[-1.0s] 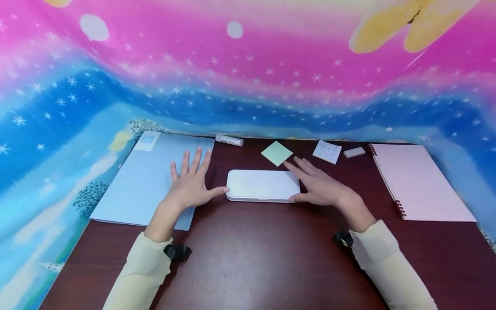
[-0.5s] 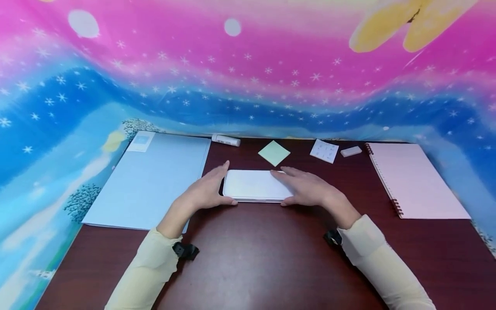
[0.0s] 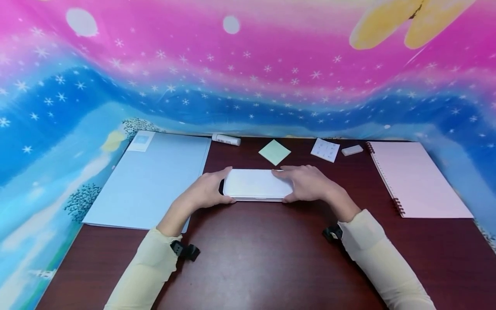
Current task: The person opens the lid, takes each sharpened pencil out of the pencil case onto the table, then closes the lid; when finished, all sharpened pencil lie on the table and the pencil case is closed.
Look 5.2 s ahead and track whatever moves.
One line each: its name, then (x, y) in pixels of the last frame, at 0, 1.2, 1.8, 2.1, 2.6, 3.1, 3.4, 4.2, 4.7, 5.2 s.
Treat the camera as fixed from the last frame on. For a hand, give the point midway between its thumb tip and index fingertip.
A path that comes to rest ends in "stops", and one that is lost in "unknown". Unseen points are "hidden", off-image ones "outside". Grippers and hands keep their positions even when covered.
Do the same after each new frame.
white pencil case: (260, 184) (261, 176) stops
right hand: (272, 186) (278, 151) (286, 150) (281, 157) (278, 156) (278, 156) (280, 156) (277, 181) (277, 185) (276, 188)

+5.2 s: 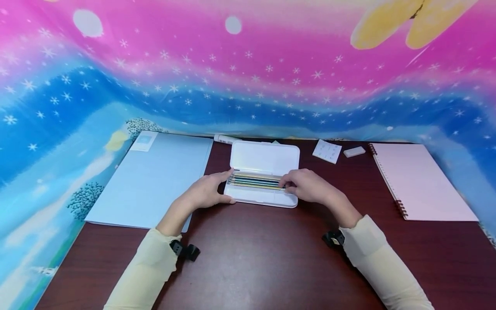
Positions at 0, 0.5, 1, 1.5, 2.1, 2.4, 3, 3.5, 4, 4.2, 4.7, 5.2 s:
yellow pencil: hidden (263, 179) (287, 171) (315, 170) (334, 172) (335, 175) (332, 175) stops
right hand: (278, 189) (284, 182) (307, 172) (335, 170) (354, 171) (352, 177) (350, 176) (348, 175) (315, 168) (292, 175) (276, 186) (275, 187)

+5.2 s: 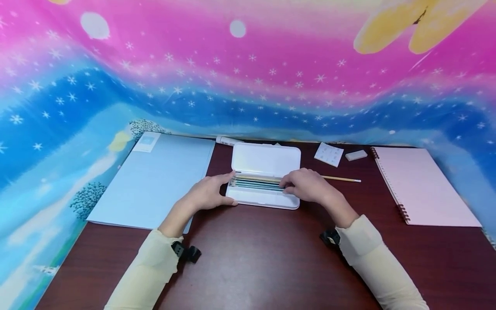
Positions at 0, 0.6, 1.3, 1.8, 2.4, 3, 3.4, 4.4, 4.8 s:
blue-teal pencil: (260, 182) (271, 178) (319, 177) (333, 181) (337, 180) stops
right hand: (277, 189) (294, 179) (334, 180) (349, 183) (352, 182) (331, 176) (302, 173) (277, 190) (284, 185)

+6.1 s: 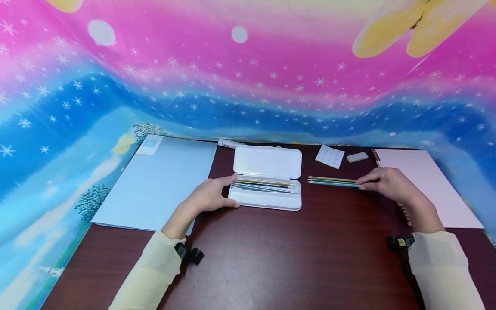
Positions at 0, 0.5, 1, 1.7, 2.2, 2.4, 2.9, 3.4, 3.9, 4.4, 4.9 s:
pink pencil: hidden hidden hidden hidden hidden (259, 190) (267, 194) (279, 187) (318, 179) (344, 186) (343, 190)
right hand: (353, 185) (352, 185) (352, 184) (312, 179) (284, 186) (278, 190) (278, 191) (297, 184) (333, 179) (357, 186) (356, 189)

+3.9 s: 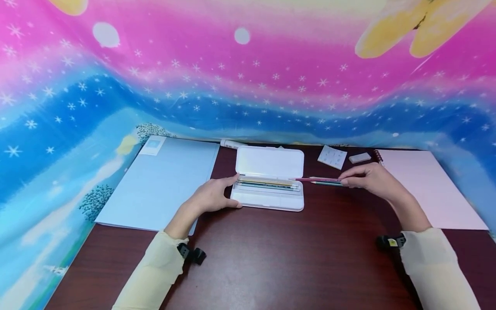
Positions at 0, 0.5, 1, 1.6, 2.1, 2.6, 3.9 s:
pink pencil: (320, 180) (346, 187) (345, 190) (343, 186) (342, 187) hidden (342, 186)
right hand: (336, 180) (360, 186) (359, 190) (356, 188) (353, 186) (310, 180) (282, 193)

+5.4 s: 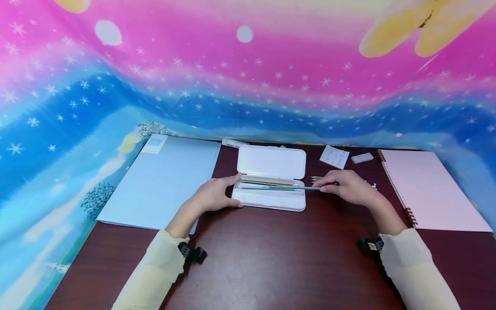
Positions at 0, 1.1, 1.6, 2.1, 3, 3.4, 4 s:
grey-green pencil: (293, 188) (350, 189) (344, 188) (343, 188) (346, 192) stops
right hand: (313, 187) (360, 190) (357, 189) (358, 188) (340, 183) (314, 182) (286, 188)

